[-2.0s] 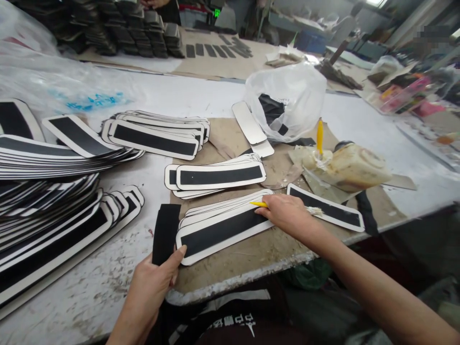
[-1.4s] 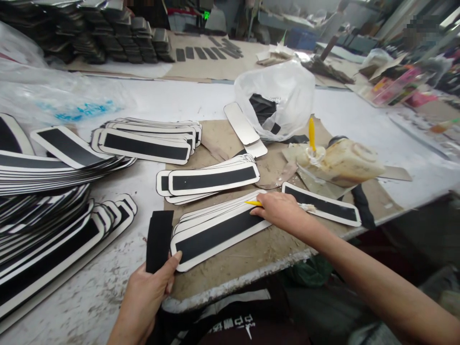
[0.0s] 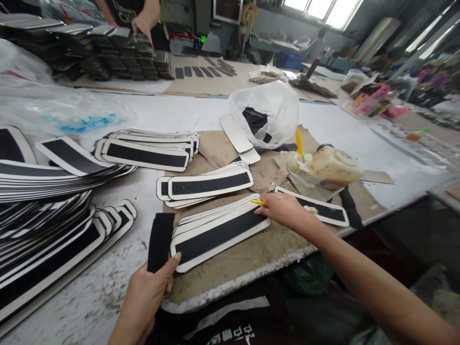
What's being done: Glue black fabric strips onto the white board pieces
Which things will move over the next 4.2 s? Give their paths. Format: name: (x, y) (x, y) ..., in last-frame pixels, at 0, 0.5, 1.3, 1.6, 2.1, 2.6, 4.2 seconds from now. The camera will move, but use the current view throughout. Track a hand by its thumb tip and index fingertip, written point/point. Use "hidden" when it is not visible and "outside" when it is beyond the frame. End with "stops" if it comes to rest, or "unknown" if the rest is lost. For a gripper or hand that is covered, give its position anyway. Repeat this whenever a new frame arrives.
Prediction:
yellow-handled glue brush: (283, 206) (285, 219) (280, 227) (277, 234) (287, 229) (286, 226) (293, 231)
bundle of black fabric strips: (160, 246) (159, 247) (163, 248) (165, 246) (159, 248) (126, 263) (142, 247)
white board with black strip: (220, 235) (221, 234) (224, 235) (223, 234) (218, 230) (229, 222) (221, 234)
left hand: (181, 252)/(170, 274) (181, 252)/(169, 275) (179, 255)/(172, 268) (179, 254)/(171, 270) (176, 255)/(168, 271) (152, 258)/(151, 281) (168, 245)/(159, 266)
right hand: (259, 210)/(265, 206) (271, 215)/(277, 224) (271, 223)/(278, 230) (269, 231)/(273, 230) (262, 206)/(274, 221) (264, 208)/(277, 223) (271, 210)/(279, 219)

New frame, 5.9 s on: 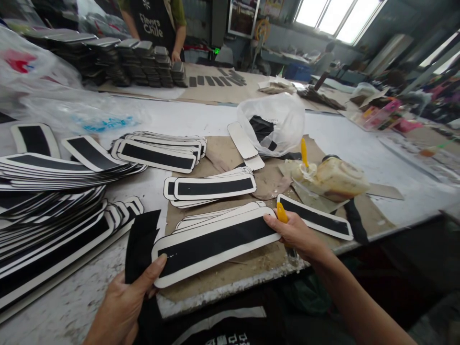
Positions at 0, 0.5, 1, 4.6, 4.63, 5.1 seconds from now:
yellow-handled glue brush: (287, 234) (286, 241) (289, 233) (290, 247) (289, 246) (276, 196)
bundle of black fabric strips: hidden (143, 252) (157, 253) hidden hidden (134, 196)
white board with black strip: (217, 244) (222, 247) (220, 247) (220, 251) (219, 249) (210, 201)
right hand: (265, 216)/(270, 228) (269, 213)/(276, 228) (277, 224)/(272, 219) (276, 216)/(280, 238) (274, 216)/(279, 236) (254, 188)/(264, 198)

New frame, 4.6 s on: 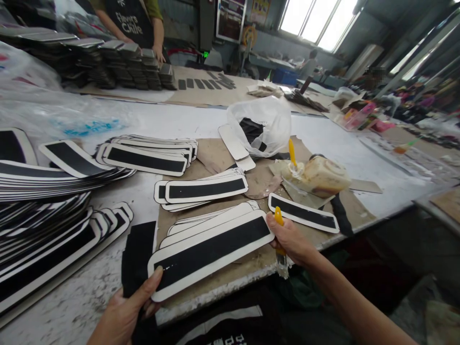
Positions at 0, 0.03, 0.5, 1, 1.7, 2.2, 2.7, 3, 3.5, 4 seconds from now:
yellow-handled glue brush: (280, 242) (280, 242) (266, 195) (286, 184) (263, 249) (287, 227) (215, 242) (211, 243) (251, 223) (266, 216)
bundle of black fabric strips: hidden hidden (121, 201) (112, 227) (147, 258) (159, 250) (157, 253) (156, 255) stops
white board with black strip: (213, 252) (213, 251) (203, 204) (207, 189) stops
white rounded board piece: hidden hidden (208, 233) (208, 233) (210, 236) (216, 235) stops
right hand: (267, 214)/(271, 235) (265, 214)/(270, 234) (245, 188)/(255, 197) (267, 171)/(268, 184) (246, 221)/(247, 240) (294, 209)/(278, 217) (215, 236)/(216, 236) (210, 237)/(211, 237) (245, 221)/(247, 221) (263, 215)/(261, 215)

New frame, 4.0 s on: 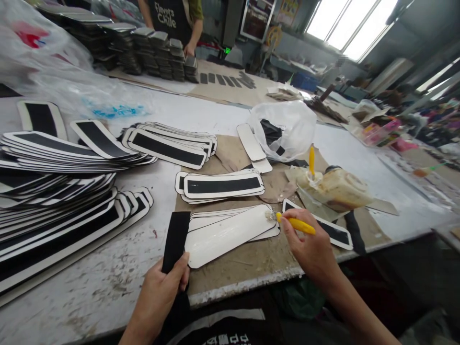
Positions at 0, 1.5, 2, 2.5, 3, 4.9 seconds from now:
yellow-handled glue brush: (290, 222) (264, 243) (284, 234) (274, 233) (242, 223) (308, 234)
bundle of black fabric strips: (175, 245) (180, 242) (180, 242) (181, 245) (179, 246) (178, 288)
left hand: (190, 252)/(183, 281) (195, 250)/(189, 273) (198, 249)/(190, 270) (198, 253)/(189, 276) (193, 254)/(187, 276) (197, 293)/(199, 302)
right hand: (287, 221)/(284, 220) (257, 243)/(254, 239) (280, 233)/(278, 232) (268, 231)/(262, 231) (229, 223)/(229, 226) (275, 222)/(281, 226)

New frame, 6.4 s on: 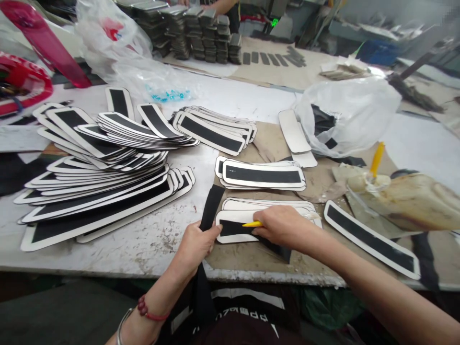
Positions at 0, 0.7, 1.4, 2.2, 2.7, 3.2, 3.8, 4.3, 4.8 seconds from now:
yellow-handled glue brush: (277, 224) (333, 221) (337, 221) (352, 254) (361, 264) (367, 274) (358, 273) (352, 262) (351, 264)
bundle of black fabric strips: (210, 213) (212, 212) (212, 211) (199, 218) (203, 228) (203, 227) (208, 227) (205, 223) (197, 222)
white rounded board piece: (263, 227) (263, 227) (263, 225) (267, 232) (272, 241) (280, 244) (283, 244) (273, 239) (275, 244)
single black fabric strip: (263, 237) (263, 225) (263, 225) (268, 232) (273, 241) (280, 244) (284, 245) (274, 240) (275, 244)
left hand: (223, 224)/(216, 231) (229, 224)/(216, 239) (228, 224)/(211, 243) (224, 233)/(205, 247) (228, 244)/(216, 243) (234, 248)/(218, 250) (227, 234)/(211, 256) (229, 236)/(217, 233) (219, 229)/(214, 229)
right hand: (258, 229)/(263, 229) (298, 216)/(304, 218) (301, 214)/(309, 212) (321, 226)/(330, 238) (328, 235)/(340, 246) (342, 242)/(350, 248) (335, 242)/(348, 250) (326, 234)/(333, 245) (324, 241)/(337, 257)

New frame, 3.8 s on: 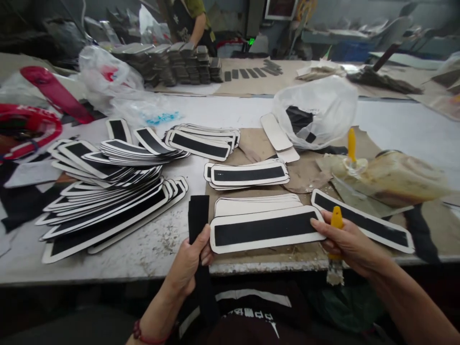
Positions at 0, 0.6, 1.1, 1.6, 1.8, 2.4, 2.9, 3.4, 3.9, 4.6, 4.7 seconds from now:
yellow-handled glue brush: (336, 245) (331, 237) (328, 238) (319, 248) (322, 241) (315, 240) (315, 234) (314, 226) (307, 206) (315, 179) (312, 173)
bundle of black fabric strips: (198, 223) (197, 222) (190, 222) (189, 221) (189, 221) (180, 221) (184, 215) (189, 212) (185, 197) (195, 174) (194, 168)
white rounded board piece: (267, 230) (259, 228) (260, 231) (258, 232) (256, 232) (254, 228) (250, 223) (254, 215) (248, 202) (256, 177) (255, 171)
single black fabric strip: (267, 230) (259, 228) (260, 231) (258, 232) (256, 232) (254, 228) (250, 223) (254, 215) (248, 202) (257, 177) (255, 171)
left hand: (214, 227)/(204, 249) (218, 229)/(210, 230) (209, 225)/(207, 227) unknown
right hand: (312, 221)/(328, 228) (305, 215)/(316, 226) (302, 222)/(318, 236) (302, 221)/(303, 232) (298, 222)/(308, 236) (299, 213)/(302, 228) (298, 205)/(302, 222) (297, 202)/(303, 218) (295, 182)/(301, 196) (297, 162)/(299, 176) (295, 157)/(294, 169)

